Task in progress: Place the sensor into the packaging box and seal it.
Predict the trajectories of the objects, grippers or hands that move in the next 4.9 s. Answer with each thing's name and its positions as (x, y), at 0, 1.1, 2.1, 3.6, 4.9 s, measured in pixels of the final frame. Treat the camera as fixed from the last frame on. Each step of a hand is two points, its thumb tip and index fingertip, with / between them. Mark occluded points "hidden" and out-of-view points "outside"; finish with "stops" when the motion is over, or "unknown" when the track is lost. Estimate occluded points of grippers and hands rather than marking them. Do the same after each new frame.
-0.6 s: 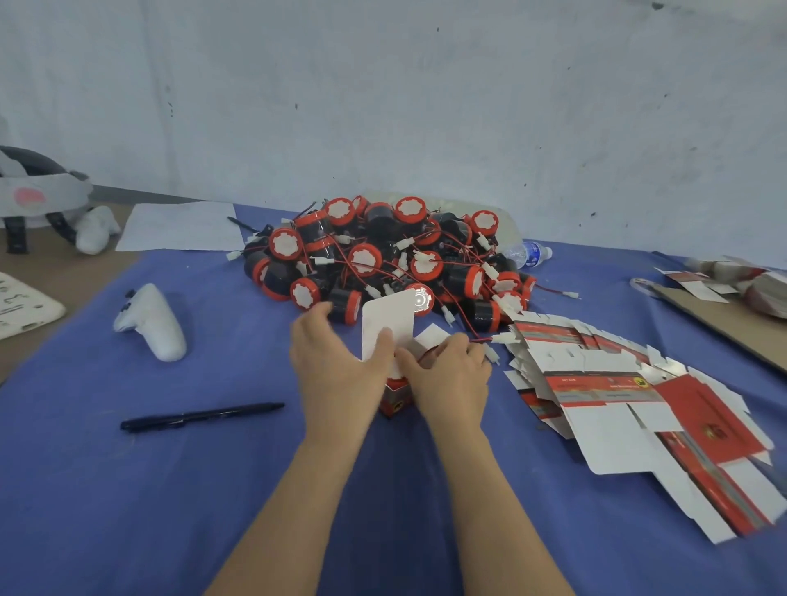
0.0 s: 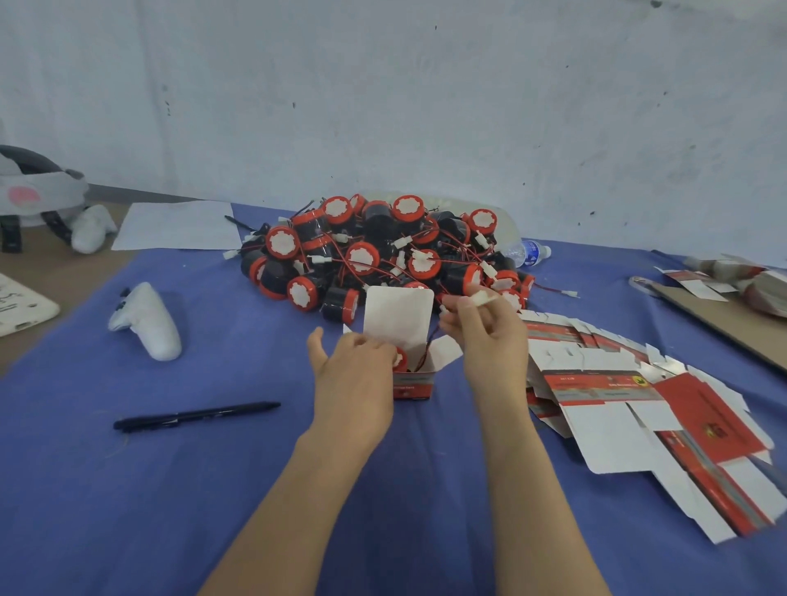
left hand: (369, 372)/(393, 349) (403, 378)/(429, 337) (411, 368)/(440, 347) (385, 357)/(390, 335) (379, 345)/(361, 311)
right hand: (466, 294)/(461, 282) (434, 331)/(438, 317) (444, 333)/(426, 344) (415, 360)/(411, 335) (424, 349)/(410, 332)

